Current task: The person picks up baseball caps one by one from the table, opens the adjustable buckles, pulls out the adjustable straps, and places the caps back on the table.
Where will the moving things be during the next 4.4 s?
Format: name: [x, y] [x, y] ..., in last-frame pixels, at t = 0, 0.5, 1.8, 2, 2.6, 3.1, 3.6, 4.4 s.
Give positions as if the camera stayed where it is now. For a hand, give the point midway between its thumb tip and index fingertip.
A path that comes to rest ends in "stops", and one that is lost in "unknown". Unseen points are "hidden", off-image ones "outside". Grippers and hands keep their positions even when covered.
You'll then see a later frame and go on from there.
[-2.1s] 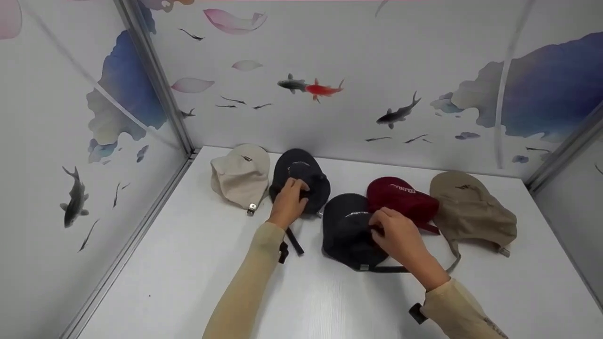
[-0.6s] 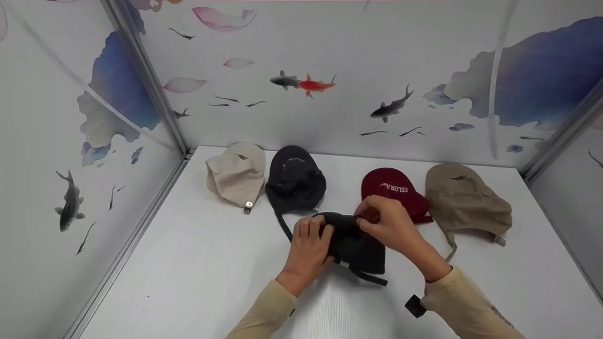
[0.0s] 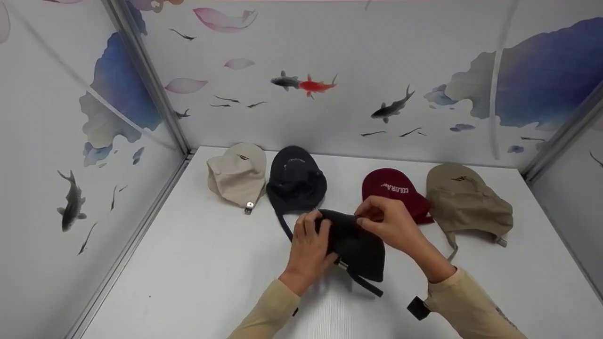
black baseball cap with bold white lettering: [352, 245] [354, 245] [342, 237] [342, 240] [348, 243] [349, 242] [345, 243] [343, 242]
left hand: [336, 237] [332, 225] [331, 224] [332, 226] [348, 247] [344, 250] [340, 239] [351, 244]
right hand: [360, 219] [362, 218] [353, 243] [356, 238] [365, 232] [366, 228] [355, 239] [360, 243]

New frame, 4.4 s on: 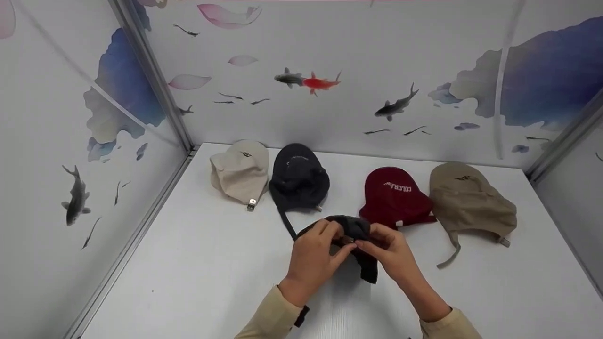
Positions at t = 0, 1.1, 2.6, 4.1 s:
black baseball cap with bold white lettering: [345, 239] [347, 241] [358, 248] [353, 241]

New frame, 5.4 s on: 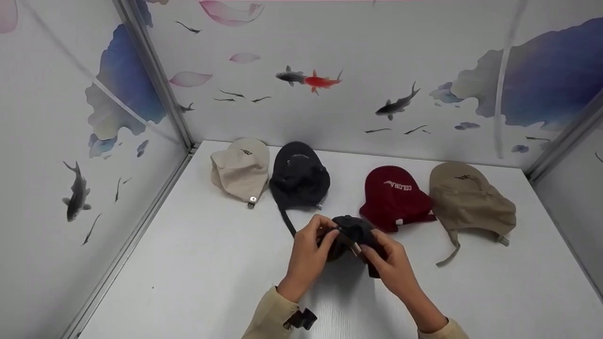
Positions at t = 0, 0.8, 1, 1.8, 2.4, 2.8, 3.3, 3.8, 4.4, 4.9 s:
black baseball cap with bold white lettering: [351, 239] [352, 252] [346, 254] [353, 261] [360, 252] [355, 236] [343, 223] [331, 213] [340, 197] [345, 191]
burgundy baseball cap: [396, 197] [396, 197] [396, 197] [396, 197] [396, 197] [396, 197] [396, 197] [396, 197] [396, 197] [387, 171]
left hand: [342, 228] [338, 228] [341, 231] [338, 234] [346, 252] [340, 258] stops
right hand: [363, 244] [370, 246] [369, 243] [354, 226] [370, 231] [368, 221] [357, 215] [344, 214] [356, 195] [388, 181]

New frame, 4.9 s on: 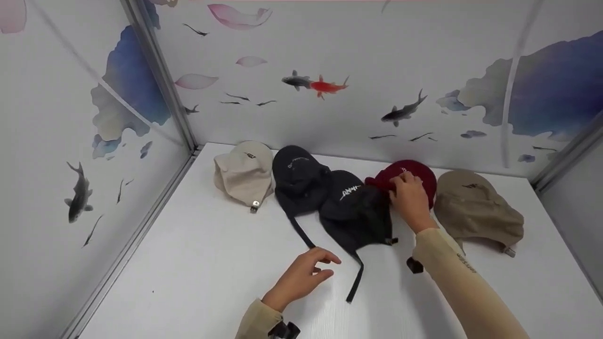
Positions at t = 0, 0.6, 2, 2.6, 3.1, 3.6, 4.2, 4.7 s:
burgundy baseball cap: [405, 186] [398, 186] hidden hidden hidden [425, 247] [405, 244] [404, 241]
left hand: [342, 267] [341, 270] [375, 231] [356, 234] [361, 236] [352, 227] [352, 233] [356, 236]
right hand: [393, 189] [409, 179] [400, 182] [388, 201] [379, 207] [367, 240] [370, 241] [372, 237]

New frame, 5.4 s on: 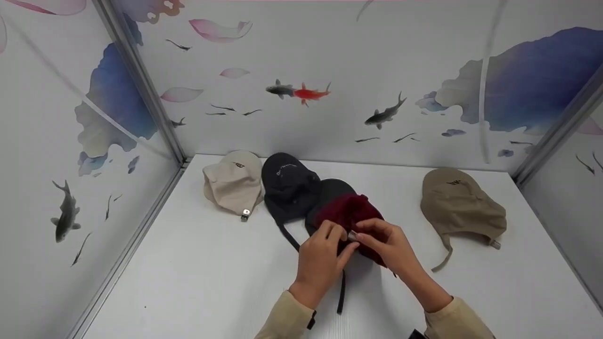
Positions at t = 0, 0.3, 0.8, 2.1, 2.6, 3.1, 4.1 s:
left hand: [355, 242] [351, 242] [343, 241] [353, 241] [352, 246] [347, 245] [341, 244]
right hand: [360, 233] [360, 235] [358, 234] [363, 238] [359, 246] stops

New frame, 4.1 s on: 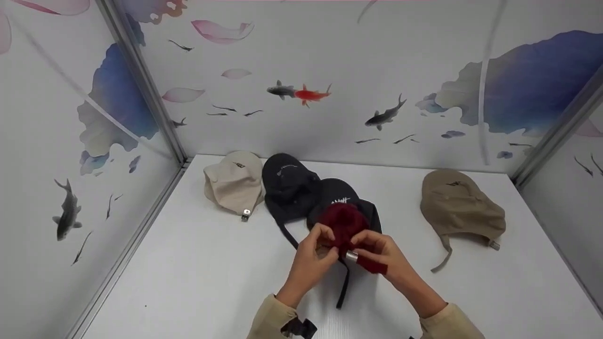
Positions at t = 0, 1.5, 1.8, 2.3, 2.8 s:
burgundy baseball cap: [347, 233] [342, 234] [343, 234] [352, 242] [367, 242]
left hand: [341, 244] [343, 247] [329, 240] [342, 248] [360, 263]
right hand: [357, 248] [352, 248] [359, 251] [366, 222] [379, 231]

